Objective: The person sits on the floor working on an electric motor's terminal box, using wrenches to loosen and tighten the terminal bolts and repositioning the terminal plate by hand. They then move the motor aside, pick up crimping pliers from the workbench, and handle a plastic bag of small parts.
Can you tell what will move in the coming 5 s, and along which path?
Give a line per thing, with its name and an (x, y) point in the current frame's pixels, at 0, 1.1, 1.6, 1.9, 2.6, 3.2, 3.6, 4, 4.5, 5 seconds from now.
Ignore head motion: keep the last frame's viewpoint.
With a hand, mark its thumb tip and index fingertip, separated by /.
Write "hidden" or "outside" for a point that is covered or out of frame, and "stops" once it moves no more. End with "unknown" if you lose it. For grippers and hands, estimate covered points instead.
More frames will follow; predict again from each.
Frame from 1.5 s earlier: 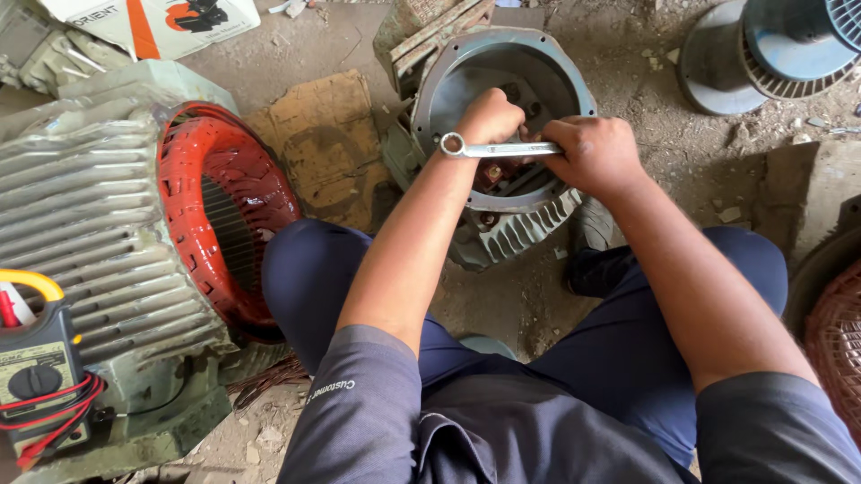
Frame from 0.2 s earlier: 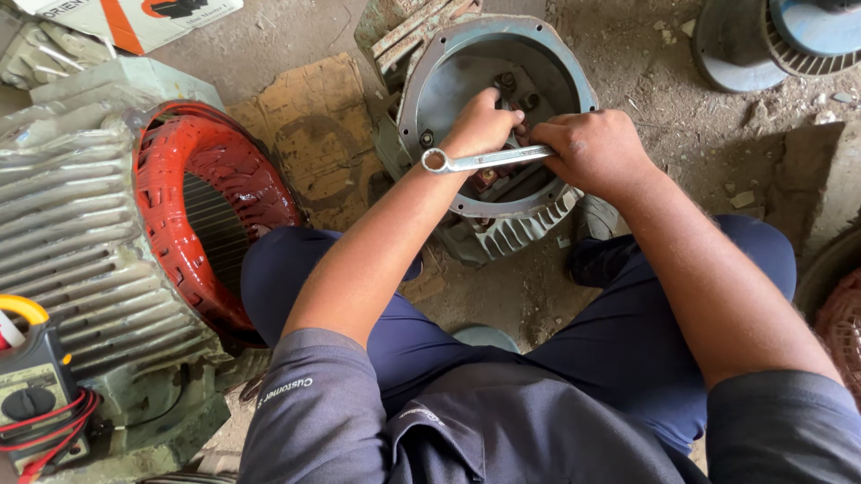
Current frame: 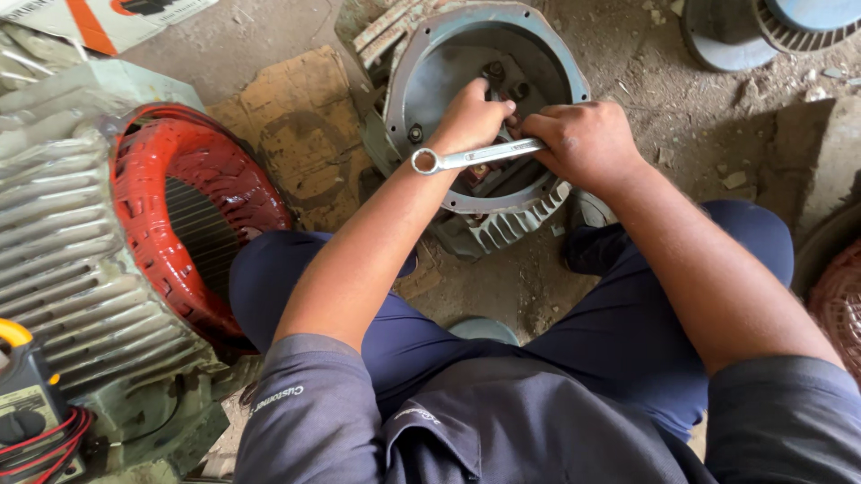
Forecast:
long silver ring wrench: (500, 152) (501, 151) (505, 141) (545, 142) (563, 148) (437, 143) (523, 144) (530, 105) (526, 120) (563, 121)
silver open-ended wrench: (506, 133) (500, 133) (508, 135) (513, 135) (416, 205) (421, 168) (371, 157) (394, 155) (417, 157) (477, 138)
left hand: (509, 103)/(499, 95) (502, 106)/(502, 105) (508, 107)/(502, 107) (533, 98)/(531, 112) (417, 165)/(416, 172) (454, 122)/(446, 126) (372, 126)/(392, 119) (390, 134)/(409, 129) (415, 131)/(420, 135) (436, 131)/(429, 111)
right hand: (534, 148)/(531, 134) (532, 140)/(536, 133) (511, 161)/(544, 130) (552, 151)/(572, 133) (586, 186)/(588, 163) (484, 211)/(481, 145) (583, 177)/(569, 136) (564, 122)/(562, 96) (548, 137)/(554, 100) (522, 161)/(509, 125)

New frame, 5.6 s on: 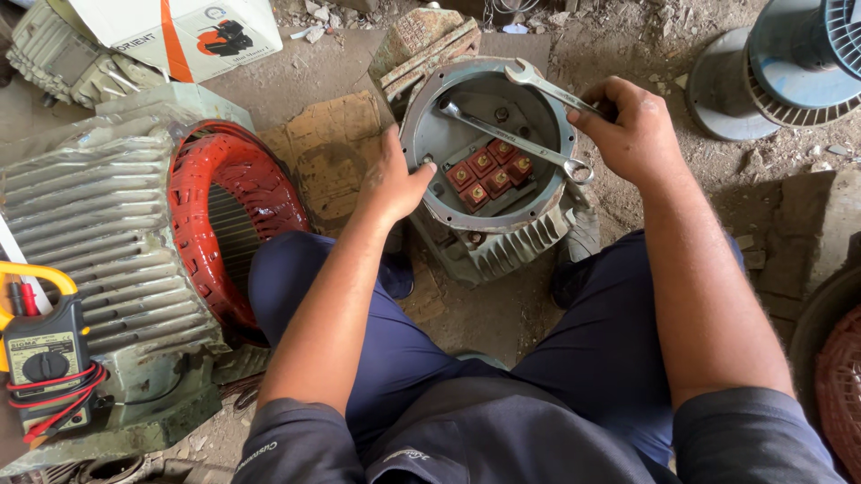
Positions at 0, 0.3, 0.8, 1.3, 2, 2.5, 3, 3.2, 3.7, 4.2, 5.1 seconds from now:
silver open-ended wrench: (568, 98) (564, 106) (555, 118) (542, 123) (542, 128) (503, 146) (463, 140) (460, 136) (455, 134) (457, 147) (460, 150)
left hand: (430, 166)/(390, 125) (428, 168)/(389, 122) (431, 170)/(389, 128) (418, 147)/(385, 123) (416, 145)/(382, 116) (419, 158)/(392, 122) (415, 163)/(397, 120) (415, 164)/(396, 120) (413, 160)/(392, 115) (415, 162)/(392, 117) (415, 167)/(392, 118)
right hand: (572, 117)/(589, 105) (571, 126)/(586, 113) (566, 140)/(579, 117) (556, 144)/(566, 120) (552, 147)/(563, 123) (517, 153)/(511, 135) (478, 137)/(470, 129) (471, 124)/(458, 122) (467, 122)/(462, 123) (474, 138)/(470, 135) (476, 157)/(477, 153)

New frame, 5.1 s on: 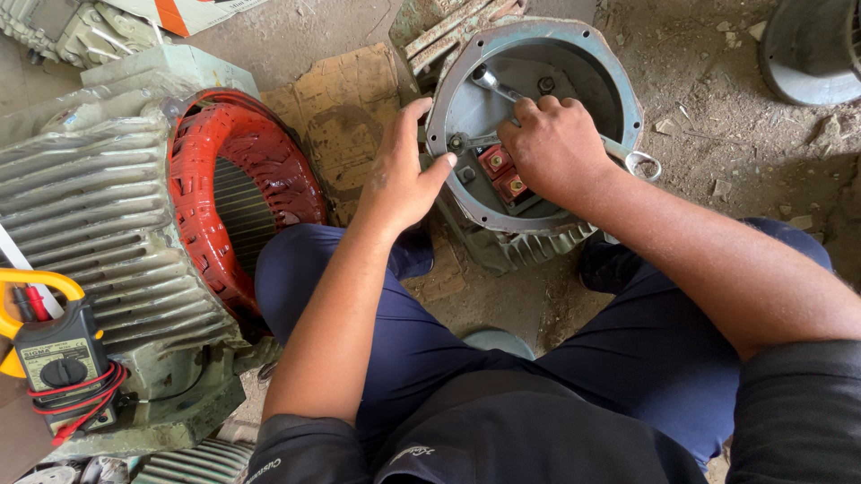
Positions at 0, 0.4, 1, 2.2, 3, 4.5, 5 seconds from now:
silver open-ended wrench: (500, 136) (504, 144) (512, 169) (474, 184) (513, 120) (511, 119) (505, 180)
left hand: (449, 159)/(424, 100) (481, 231)/(424, 98) (486, 249)/(472, 122) (446, 190)/(470, 161) (451, 169)/(459, 142) (469, 236)/(472, 145) (472, 234)/(471, 147)
right hand: (520, 145)/(521, 139) (519, 153)/(525, 139) (504, 249)/(535, 158) (488, 215)/(470, 193) (552, 105)/(544, 92) (528, 141)/(546, 98) (516, 218)/(540, 192)

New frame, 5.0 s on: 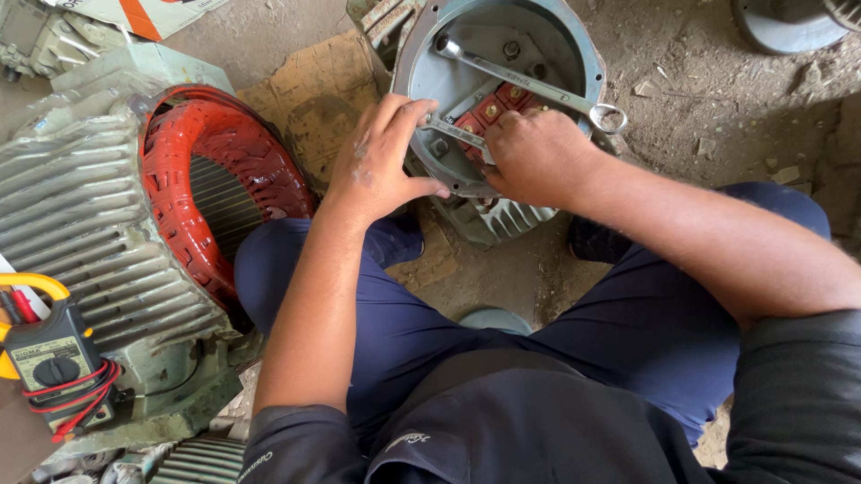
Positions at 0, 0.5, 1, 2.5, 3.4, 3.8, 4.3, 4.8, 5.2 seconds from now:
silver open-ended wrench: (474, 140) (474, 140) (475, 85) (475, 125) (468, 131) (476, 92) (470, 87) (468, 89) (475, 102)
right hand: (488, 177)/(510, 149) (478, 168)/(497, 143) (503, 69)/(500, 54) (512, 140)/(509, 119) (482, 156)/(499, 137) (514, 88)/(518, 75) (497, 81)/(493, 64) (484, 100)/(494, 61) (489, 153)/(522, 88)

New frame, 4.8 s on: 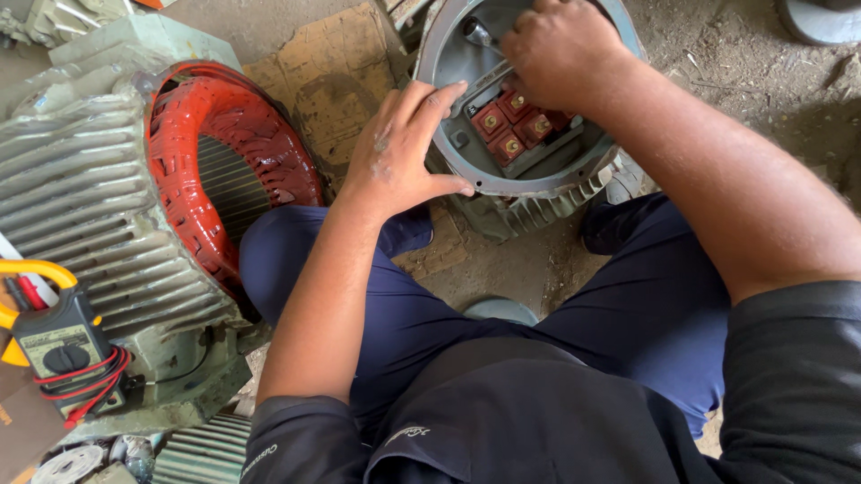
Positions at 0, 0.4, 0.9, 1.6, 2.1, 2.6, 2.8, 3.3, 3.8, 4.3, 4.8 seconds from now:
silver open-ended wrench: (492, 78) (501, 93) (498, 112) (493, 118) (506, 131) (510, 136) (509, 140) (510, 133) (514, 136) (518, 140) (498, 120)
left hand: (463, 193)/(458, 87) (467, 196)/(458, 86) (470, 194)/(462, 85) (467, 195)/(457, 86) (485, 195)/(492, 102) (497, 201)/(502, 105) (497, 202)/(501, 121) (493, 199)/(502, 120) (492, 198)/(500, 134) (497, 211)/(498, 127) (420, 89)/(410, 35)
right hand: (509, 91)/(522, 49) (513, 149)/(552, 80) (510, 159)/(546, 116) (495, 166)/(532, 121) (492, 217)/(536, 114) (500, 211)/(533, 127) (496, 211)/(530, 122) (510, 203)/(549, 107) (510, 204)/(537, 130) (498, 195)/(534, 132) (514, 143)/(523, 117)

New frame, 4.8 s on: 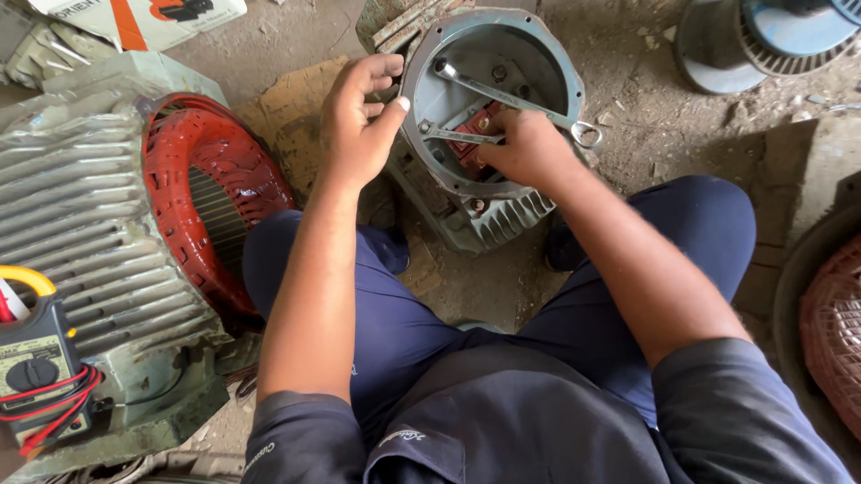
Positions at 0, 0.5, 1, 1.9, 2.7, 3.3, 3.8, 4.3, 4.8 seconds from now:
silver open-ended wrench: (468, 137) (457, 143) (469, 113) (470, 109) (467, 112) (495, 101) hidden hidden hidden
left hand: (405, 103)/(397, 59) (417, 86)/(416, 49) (430, 96)/(431, 61) (438, 100)/(443, 69) (452, 114)/(453, 78) (513, 215)/(479, 86) (514, 211)/(491, 83) (511, 211)/(495, 96) (514, 214)/(495, 103)
right hand: (482, 154)/(488, 135) (472, 149)/(479, 153) (498, 94)/(501, 87) (496, 83)/(497, 75) (501, 86)/(510, 82) (501, 179)/(500, 72) (510, 175)/(505, 67) (511, 177)/(506, 74) (522, 201)/(508, 86)

